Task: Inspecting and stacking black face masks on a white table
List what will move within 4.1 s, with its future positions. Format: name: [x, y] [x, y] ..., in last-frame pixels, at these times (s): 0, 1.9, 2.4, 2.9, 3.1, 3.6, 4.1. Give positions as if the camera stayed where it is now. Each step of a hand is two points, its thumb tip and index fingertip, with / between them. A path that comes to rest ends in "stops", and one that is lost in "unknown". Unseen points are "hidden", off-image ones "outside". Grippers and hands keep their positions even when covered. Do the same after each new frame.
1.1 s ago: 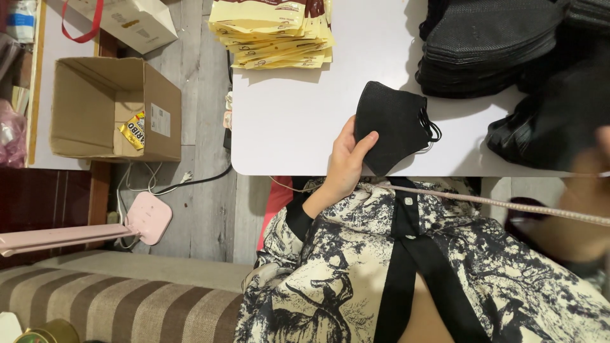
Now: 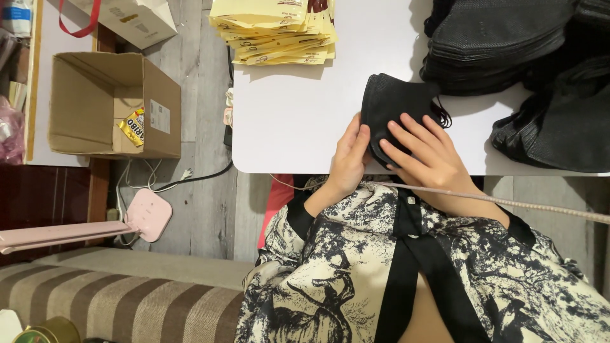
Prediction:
stack of black face masks: [393, 116] [397, 120] [399, 120] [399, 120] [392, 120] [380, 118] [400, 119]
black face mask: [574, 124] hidden hidden [565, 111] [441, 122] [411, 120] [407, 119]
left hand: [362, 126]/[372, 106] [369, 127]/[374, 107] [369, 126]/[374, 107] [373, 128]/[378, 108] [378, 130]/[381, 109] [358, 126]/[370, 107] [363, 131]/[376, 107]

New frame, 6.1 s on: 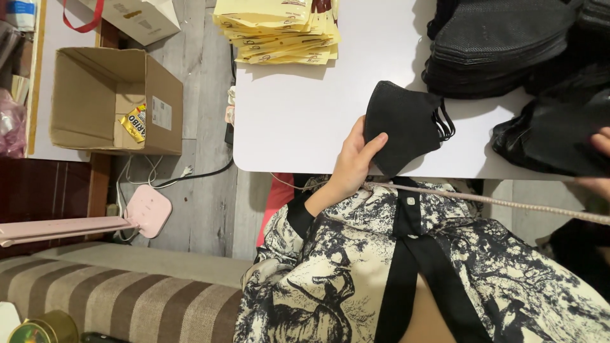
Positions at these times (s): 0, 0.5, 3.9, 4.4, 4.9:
stack of black face masks: [402, 125] [403, 126] [404, 124] [383, 119] [404, 118]
black face mask: hidden hidden [568, 121] [415, 121] [409, 118]
left hand: [383, 134]/[384, 112] [383, 135]/[383, 111] [380, 132]/[381, 113] [372, 128]/[378, 111] [361, 127]/[376, 110]

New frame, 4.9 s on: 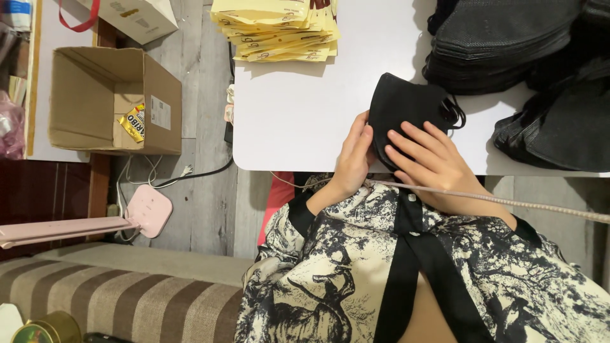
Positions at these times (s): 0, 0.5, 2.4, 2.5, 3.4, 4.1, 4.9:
black face mask: [573, 126] [573, 126] hidden hidden [407, 114] [407, 113] hidden
left hand: [361, 126]/[375, 109] [380, 149]/[387, 122] [378, 129]/[376, 108] [377, 128]/[375, 108] [360, 121]/[377, 104] [376, 130]/[379, 104] [377, 127]/[379, 105]
right hand: [393, 169]/[385, 151] [433, 153]/[449, 132] unknown

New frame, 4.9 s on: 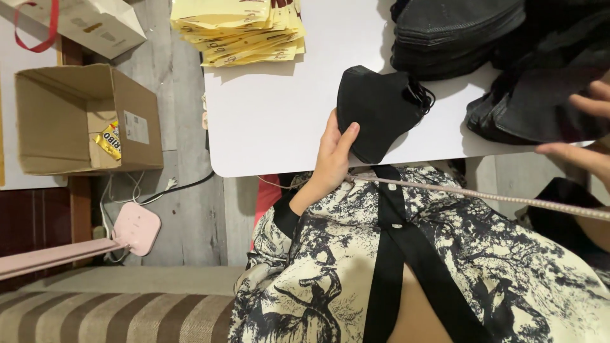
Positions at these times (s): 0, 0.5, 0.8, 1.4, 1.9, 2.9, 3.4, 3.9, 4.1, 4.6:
stack of black face masks: [376, 111] [376, 111] [375, 111] [361, 110] [374, 109] [375, 111] [375, 110] [375, 111] [360, 114] [358, 110]
black face mask: [553, 105] [478, 109] [442, 111] [384, 113] [379, 109] hidden hidden hidden hidden hidden
black face mask: hidden hidden hidden [524, 102] [524, 102] [524, 102] [521, 95] [519, 89] [400, 116] [386, 113]
left hand: [354, 124]/[355, 101] [353, 125]/[354, 101] [351, 124]/[350, 99] [342, 121]/[350, 98] [354, 122]/[356, 96] [351, 122]/[352, 97] [352, 120]/[352, 95] [352, 120]/[357, 98] [354, 122]/[359, 103] [340, 119]/[354, 101]

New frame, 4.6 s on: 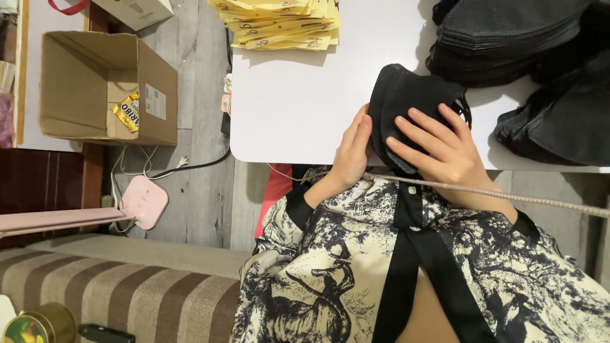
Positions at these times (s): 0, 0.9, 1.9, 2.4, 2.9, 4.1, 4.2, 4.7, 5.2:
stack of black face masks: [387, 109] [416, 110] [398, 116] [399, 116] [401, 116] [413, 113] [419, 112] [412, 119] [409, 123]
black face mask: [573, 120] [573, 120] [573, 120] [565, 114] [558, 110] hidden hidden hidden hidden
left hand: [368, 116]/[384, 99] [388, 144]/[398, 111] [376, 123]/[370, 99] [376, 122]/[369, 96] [380, 123]/[374, 98] [383, 135]/[386, 104] [378, 146]/[391, 111] [390, 142]/[389, 108] [386, 138]/[393, 111]
right hand: [410, 157]/[390, 141] [417, 133]/[446, 96] unknown

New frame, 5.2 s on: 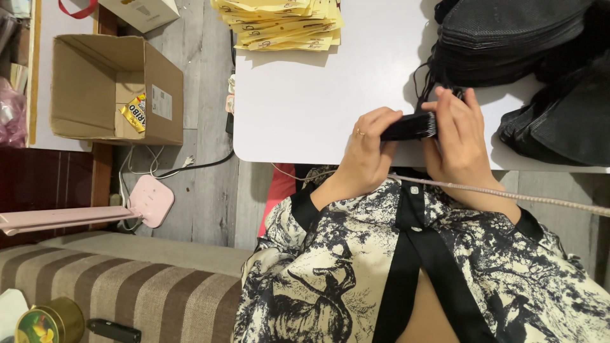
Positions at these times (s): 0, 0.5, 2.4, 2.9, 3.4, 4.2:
stack of black face masks: [414, 125] [413, 129] [401, 111] [400, 111] [387, 113] [405, 110]
black face mask: [575, 122] [575, 122] [575, 122] [498, 117] [435, 112] hidden
left hand: [390, 139]/[397, 113] [385, 136]/[389, 115] [380, 120]/[379, 98] [380, 122]/[380, 100] [362, 115]/[382, 100] [385, 135]/[386, 103]
right hand: [426, 125]/[445, 92] [425, 130]/[429, 110] unknown

